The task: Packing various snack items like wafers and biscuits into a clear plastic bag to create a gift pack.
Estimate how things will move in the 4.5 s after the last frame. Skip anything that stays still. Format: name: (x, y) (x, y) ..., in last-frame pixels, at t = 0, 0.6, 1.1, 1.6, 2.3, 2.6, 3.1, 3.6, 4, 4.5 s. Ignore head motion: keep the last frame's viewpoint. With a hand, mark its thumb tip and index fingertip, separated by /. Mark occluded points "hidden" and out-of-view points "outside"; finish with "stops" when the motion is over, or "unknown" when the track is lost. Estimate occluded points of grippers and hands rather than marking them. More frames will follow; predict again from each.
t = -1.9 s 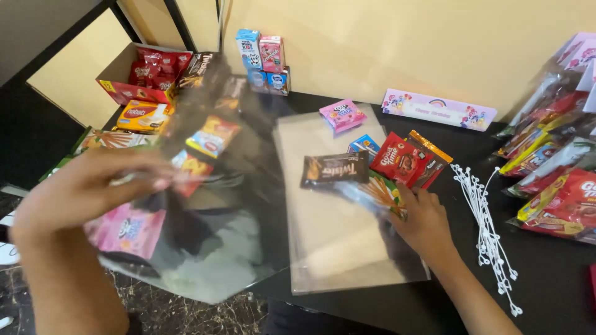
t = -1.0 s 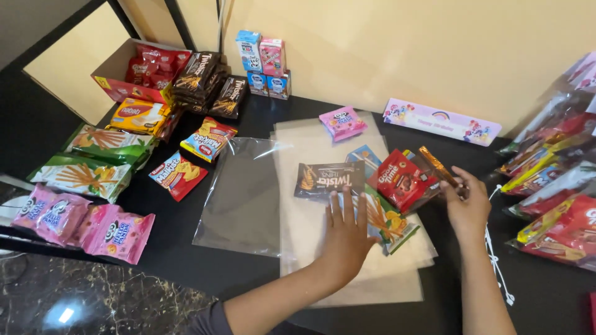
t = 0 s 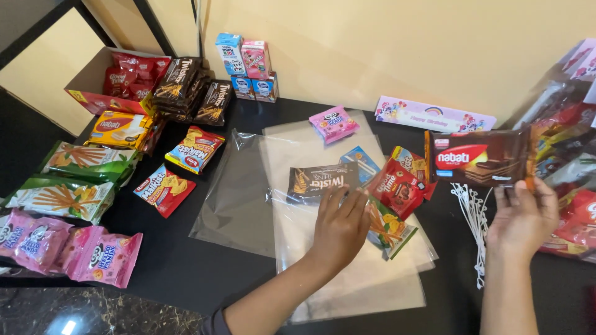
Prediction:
clear plastic bag: (272, 197) (273, 197) (277, 203) (285, 235) (309, 280) (319, 288) (331, 285) stops
brown Nabati wafer pack: (479, 158) (417, 193) (367, 193) (326, 259) (284, 233) (284, 234) (283, 245) (280, 248) (279, 244) (285, 232)
left hand: (365, 208)/(367, 194) (367, 211)/(365, 187) (372, 214)/(373, 191) (396, 253)/(398, 231) (435, 329)/(425, 304) outside/(440, 312) (262, 175)/(256, 166) (263, 188)/(260, 181) (257, 183)/(257, 180) (260, 190)/(259, 183)
right hand: (518, 184)/(533, 181) (460, 187)/(464, 183) (404, 208)/(406, 199) (382, 253)/(368, 237) (308, 275)/(304, 228) (316, 263)/(300, 233) (305, 272)/(296, 248) (300, 286)/(293, 250) (301, 279)/(297, 243) (302, 273)/(302, 234)

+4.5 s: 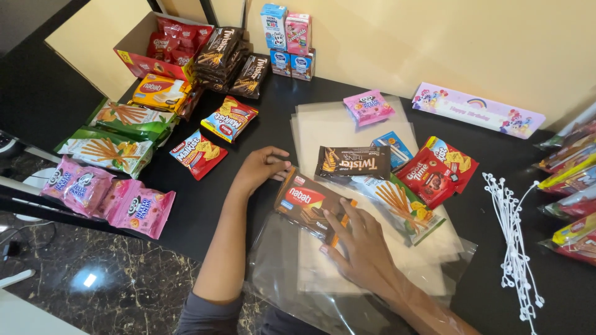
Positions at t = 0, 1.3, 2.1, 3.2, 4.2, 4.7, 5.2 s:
clear plastic bag: (349, 262) (350, 266) (352, 263) (351, 263) (349, 267) (343, 263) (312, 241)
brown Nabati wafer pack: (312, 207) (316, 205) (316, 208) (314, 204) (315, 204) (315, 199) (294, 171)
left hand: (289, 164)/(289, 158) (287, 170)/(291, 159) (293, 167)/(290, 161) (295, 168)/(290, 153) (291, 193)/(287, 184) (293, 189)/(287, 185) (275, 157)/(277, 145)
right hand: (323, 248)/(327, 211) (331, 243)/(333, 208) (334, 246)/(336, 215) (329, 239)/(330, 207) (328, 246)/(333, 210) (326, 255)/(332, 214) (364, 319)/(350, 303)

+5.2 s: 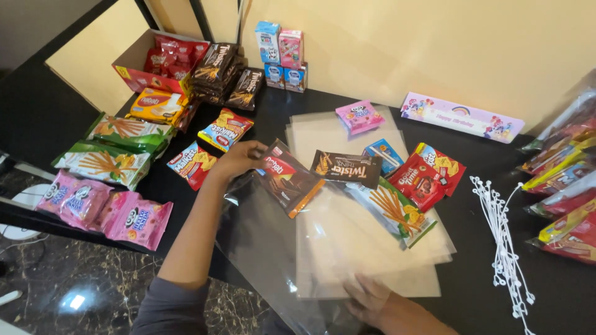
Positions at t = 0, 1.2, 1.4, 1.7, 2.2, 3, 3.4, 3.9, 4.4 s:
clear plastic bag: (307, 247) (309, 224) (307, 221) (309, 219) (309, 220) (307, 221) (313, 223) stops
brown Nabati wafer pack: (288, 178) (311, 157) (315, 158) stops
dark brown Twister pack: (346, 169) (505, 202) (501, 223) (480, 222) (485, 228) stops
small blue milk carton: (383, 155) (383, 155) (383, 155) (383, 155) (383, 155) (412, 190) (432, 235) (436, 270) (418, 301)
left hand: (269, 165)/(271, 153) (298, 139)/(304, 123) (308, 140)/(312, 121) (312, 150)/(322, 127) (336, 315)/(331, 271) (338, 279)/(333, 283) (352, 280)/(350, 278) (352, 272)/(350, 268) (348, 268)/(347, 261)
right hand: (361, 320)/(347, 305) (503, 220)/(543, 199) (503, 247)/(547, 227) (471, 250)/(514, 226) (402, 202)/(414, 170) (424, 187)/(419, 179) (464, 239)/(439, 220) (465, 263)/(429, 254) (407, 328)/(419, 301)

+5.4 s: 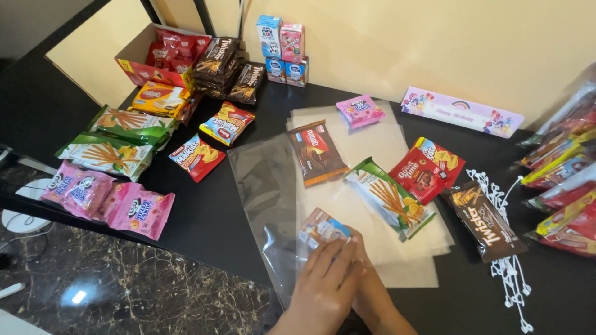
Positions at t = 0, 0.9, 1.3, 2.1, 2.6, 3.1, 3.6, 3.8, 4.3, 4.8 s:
clear plastic bag: (309, 214) (309, 210) (310, 209) (305, 214) (305, 216) (305, 220) (318, 211) (323, 210) stops
brown Nabati wafer pack: (318, 153) (318, 153) (318, 153) (318, 153) (318, 153) (318, 153) (329, 148) (336, 145) stops
small blue milk carton: (325, 232) (287, 165) (287, 159) (285, 149) (284, 150) (280, 154) (292, 146) (299, 144) stops
left hand: (365, 266)/(356, 265) (363, 268)/(358, 271) (364, 277)/(354, 268) (270, 242)/(242, 223) (269, 243)/(250, 224) (270, 249)/(261, 225) (286, 239)/(278, 217) (292, 236)/(287, 217) stops
right hand: (336, 272)/(328, 252) (284, 164)/(290, 164) (287, 175)/(298, 159) (291, 181)/(287, 166) (294, 193)/(276, 174) (275, 198)/(267, 183) (288, 190)/(285, 171) (294, 187)/(291, 169) (312, 190)/(311, 170) (314, 198)/(319, 170)

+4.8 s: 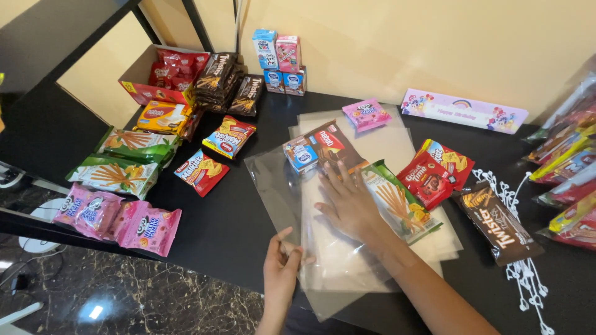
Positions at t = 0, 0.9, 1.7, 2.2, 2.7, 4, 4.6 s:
green and white biscuit stick pack: (396, 200) (396, 200) (455, 224) (433, 318) (392, 291) (327, 250) (285, 199)
left hand: (300, 248)/(292, 229) (360, 293)/(347, 262) (355, 289)/(356, 283) (359, 288)/(358, 284) (348, 280)/(351, 275) (358, 302)/(356, 292) (360, 295)/(357, 291)
right hand: (317, 205)/(320, 176) (457, 248)/(457, 237) (518, 243)/(517, 239) (467, 328)/(447, 311) (355, 308)/(350, 301) (346, 287)/(350, 254) (308, 232)/(297, 208)

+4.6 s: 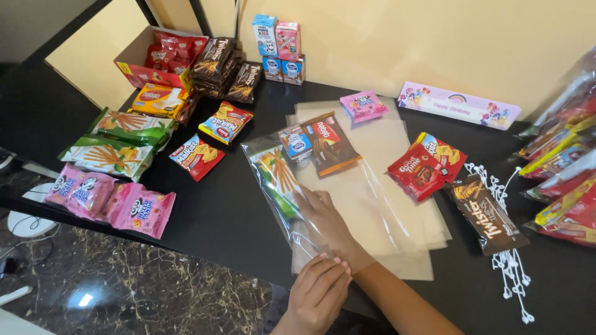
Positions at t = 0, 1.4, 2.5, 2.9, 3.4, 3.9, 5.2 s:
dark brown Twister pack: (486, 215) (486, 215) (397, 295) (330, 225) (289, 189) (276, 170) (271, 164)
left hand: (353, 278)/(350, 274) (336, 285)/(341, 284) (321, 285)/(357, 261) (337, 284)/(359, 260) (346, 290)/(363, 261) (355, 305)/(363, 264) (352, 297)/(361, 265)
right hand: (303, 219)/(292, 194) (472, 258)/(474, 243) outside/(409, 287) (338, 262)/(347, 228) (296, 233)/(310, 196) (300, 194)/(296, 172) (286, 192)/(290, 164)

